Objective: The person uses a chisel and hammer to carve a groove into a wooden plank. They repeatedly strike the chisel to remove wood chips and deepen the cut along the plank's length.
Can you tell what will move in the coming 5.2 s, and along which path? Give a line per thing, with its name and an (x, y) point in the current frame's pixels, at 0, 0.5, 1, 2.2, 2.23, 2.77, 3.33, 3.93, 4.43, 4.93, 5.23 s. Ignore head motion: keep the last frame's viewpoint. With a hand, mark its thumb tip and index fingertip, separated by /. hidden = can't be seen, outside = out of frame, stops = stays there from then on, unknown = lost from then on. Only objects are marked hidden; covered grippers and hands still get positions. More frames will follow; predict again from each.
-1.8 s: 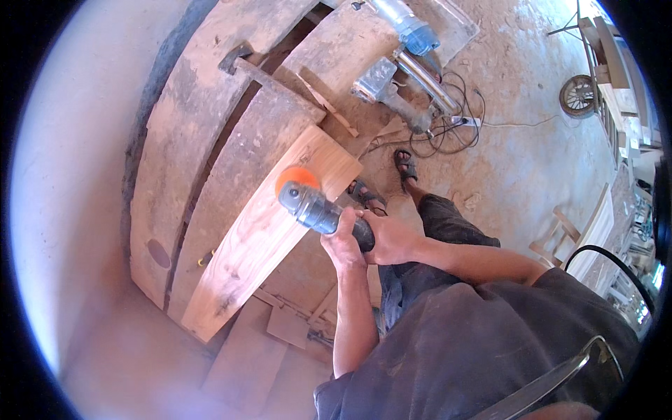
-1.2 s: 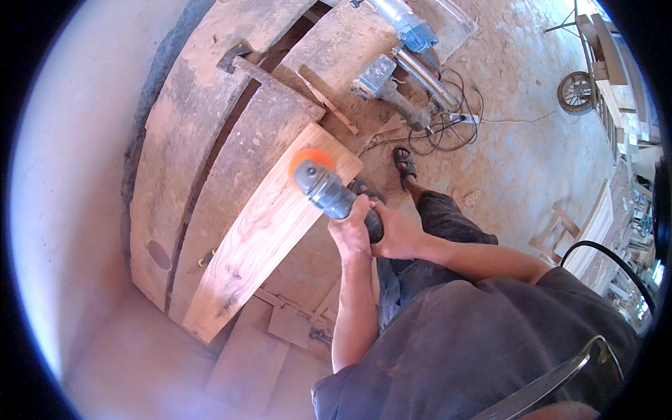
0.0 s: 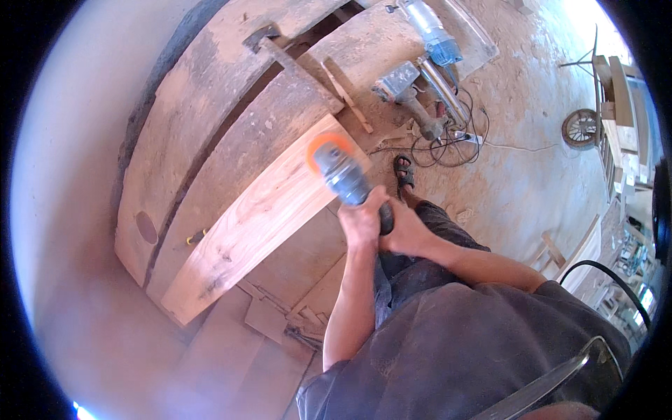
angle grinder with orange sanding disc: (352, 184) (315, 217) (334, 192) (389, 185) (390, 185) (314, 261) (296, 328) (252, 345) (267, 373) (240, 372) (208, 349)
left hand: (377, 188)/(375, 193) (342, 211)/(344, 212) (366, 191)/(365, 193) (411, 197)/(407, 199) (414, 198)/(410, 199) (325, 255)/(322, 249) (293, 317)/(301, 310) (241, 335)/(249, 331) (256, 367)/(261, 363) (228, 364)/(237, 361) (202, 338)/(205, 338)
right hand: (371, 240)/(377, 205) (353, 258)/(351, 220) (364, 242)/(368, 203) (400, 244)/(407, 204) (403, 244)/(409, 204) (350, 205)/(339, 175) (343, 196)/(327, 167) (348, 221)/(340, 183) (343, 221)/(315, 203) (326, 236)/(304, 217) (242, 253)/(227, 239)

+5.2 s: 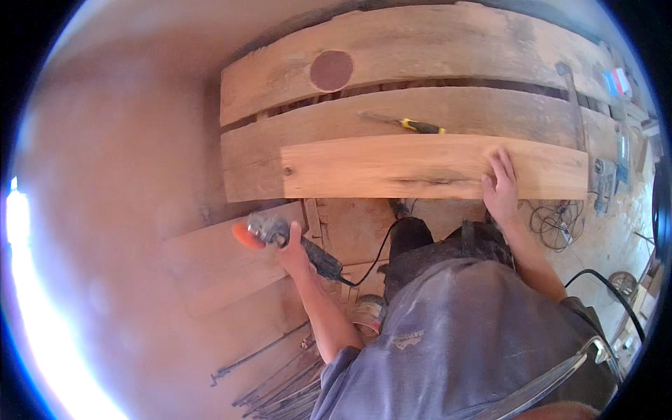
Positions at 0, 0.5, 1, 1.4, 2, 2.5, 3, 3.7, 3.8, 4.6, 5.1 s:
angle grinder with orange sanding disc: (291, 245) (244, 178) (258, 158) (261, 158) (264, 149) stops
narrow wooden stick: (590, 152) (590, 152) (590, 152) (590, 152) (590, 152) (590, 152) (590, 152) (585, 151) (591, 148) (541, 124) (541, 124)
left hand: (294, 226)/(289, 228) (243, 171)/(251, 176) (264, 152)/(250, 157) (271, 157)/(252, 159) (297, 172)/(293, 171) (423, 207)/(418, 184) (415, 210)/(414, 184) (436, 247)/(416, 230) (451, 255)/(436, 235) (482, 339)/(481, 337) (482, 341)/(481, 341)
right hand: (489, 178)/(493, 156) (476, 154)/(491, 137) (485, 162)/(504, 147) (483, 161)/(500, 145) (483, 206)/(488, 184) (524, 262)/(529, 247) (566, 234)/(566, 229) (574, 163)/(574, 171) (584, 164)/(583, 169) (568, 120)/(575, 113) (578, 119)/(578, 123)

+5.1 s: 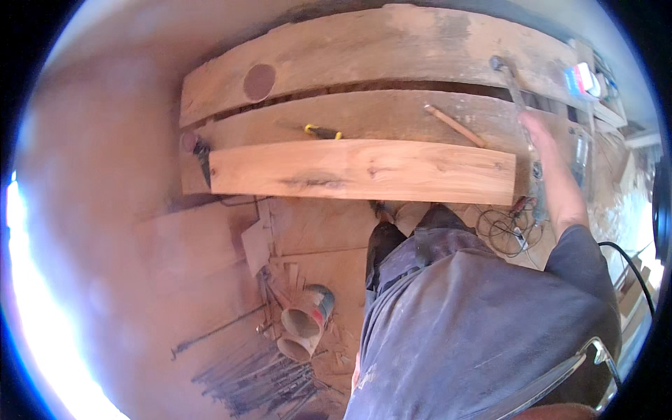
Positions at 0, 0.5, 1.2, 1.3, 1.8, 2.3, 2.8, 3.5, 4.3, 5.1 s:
wooden-handled hatchet hammer: (516, 94) (546, 153) (464, 291) (454, 297) (398, 333) (351, 349) (295, 337) (219, 263) (297, 279) (236, 276)
chisel with black and yellow handle: (313, 130) (313, 130) (335, 124) (326, 108) (254, 154) (272, 167) (270, 167) (280, 182) (266, 159) hidden
left hand: (379, 336)/(381, 335) (287, 222)/(284, 232) (325, 133)/(333, 125) (319, 118)/(324, 109) (252, 146)/(257, 135) (279, 151)/(280, 149) (287, 152)/(282, 154) (302, 198)/(296, 193) (282, 142)/(273, 144) (297, 193)/(299, 188)
right hand: (519, 119)/(520, 123) (528, 170)/(533, 175) (456, 287)/(460, 295) (445, 293)/(449, 300) (397, 318)/(401, 322) (355, 333)/(355, 336) (328, 300)/(341, 308) (276, 247)/(283, 244) (300, 270)/(317, 267) (284, 260)/(287, 256)

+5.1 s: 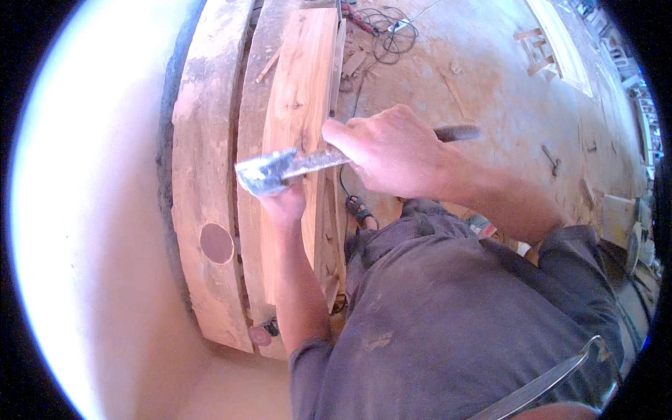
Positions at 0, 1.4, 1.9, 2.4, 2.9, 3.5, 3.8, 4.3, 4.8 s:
wooden-handled hatchet hammer: (334, 157) (371, 133) (332, 165) (342, 153) (435, 171) (418, 168) (426, 168) (443, 152) (446, 158)
chisel with black and yellow handle: hidden (266, 167) (263, 177) (261, 187) (241, 200) (254, 203) (277, 194) (343, 188) (338, 189)
left hand: (298, 160)/(291, 156) (278, 140)/(277, 154) (309, 163)/(301, 164) (268, 166)/(263, 169) (215, 185)/(224, 201) (240, 183)/(240, 195) (288, 165)/(289, 176) (378, 170)/(360, 186) (368, 168)/(354, 186)
right hand: (361, 156)/(348, 140) (375, 152)/(375, 132) (361, 152)/(350, 145) (364, 154)/(356, 139) (436, 191)/(438, 174) (417, 189)/(419, 172) (418, 185)/(424, 173) (422, 169)/(432, 155) (424, 175)/(435, 168)

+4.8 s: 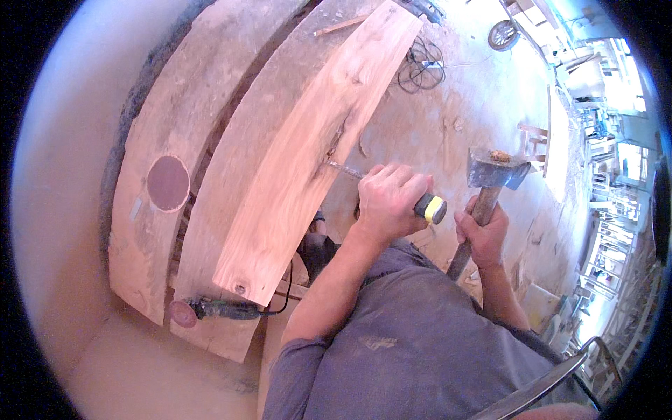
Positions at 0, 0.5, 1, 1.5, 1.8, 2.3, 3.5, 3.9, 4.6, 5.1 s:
wooden-handled hatchet hammer: (484, 207) (498, 211) (509, 222) (471, 217) (470, 214) (482, 218) (468, 213) (468, 214) (481, 205) (511, 257)
chisel with black and yellow handle: (390, 189) (388, 191) (389, 188) (389, 179) (387, 176) (384, 193) (277, 186) (366, 200) (386, 194) (381, 191)
left hand: (431, 184)/(412, 195) (429, 186)/(413, 197) (423, 193)/(415, 191) (422, 189)/(418, 178) (425, 171)/(418, 172) (420, 178)/(404, 196) (286, 161)/(285, 176) (394, 178)/(383, 201) (423, 186)/(408, 198) (416, 177)/(402, 194)
right hand: (459, 212)/(470, 210) (469, 213)/(479, 212) (479, 223)/(491, 220) (458, 227)/(463, 218) (459, 222)/(465, 223) (459, 227)/(468, 228) (450, 227)/(456, 216) (449, 230)/(455, 220) (459, 218)/(468, 216) (469, 235)/(468, 240)

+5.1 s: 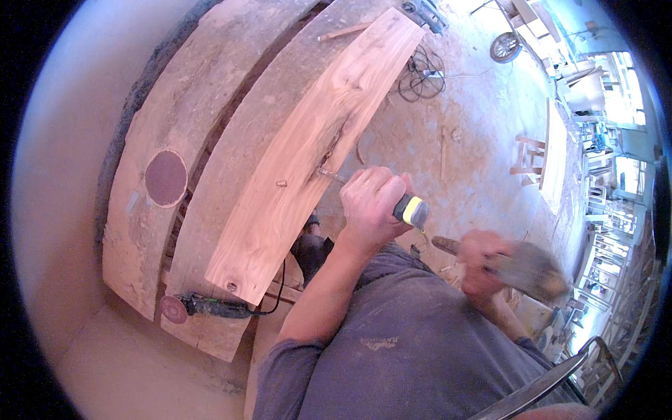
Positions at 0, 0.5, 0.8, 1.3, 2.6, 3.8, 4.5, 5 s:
wooden-handled hatchet hammer: (502, 265) (471, 218) (513, 251) (485, 232) (462, 215) (480, 226) (453, 225) (454, 232)
chisel with black and yellow handle: (376, 194) (384, 187) (384, 185) (380, 206) (374, 188) (378, 208) (368, 197) (221, 198)
left hand: (410, 182)/(396, 199) (416, 196)/(414, 186) (418, 187)/(409, 187) (415, 198)/(401, 212) (406, 185)/(401, 183) (417, 222)/(405, 213) (404, 203)/(400, 196) (203, 183)/(201, 199)
right hand: (461, 242)/(460, 247) (455, 228)/(462, 229) (488, 233)/(501, 236) (456, 233)/(461, 236) (442, 229)/(452, 222) (458, 230)/(466, 232) (441, 239)/(451, 231) (442, 244)/(448, 233)

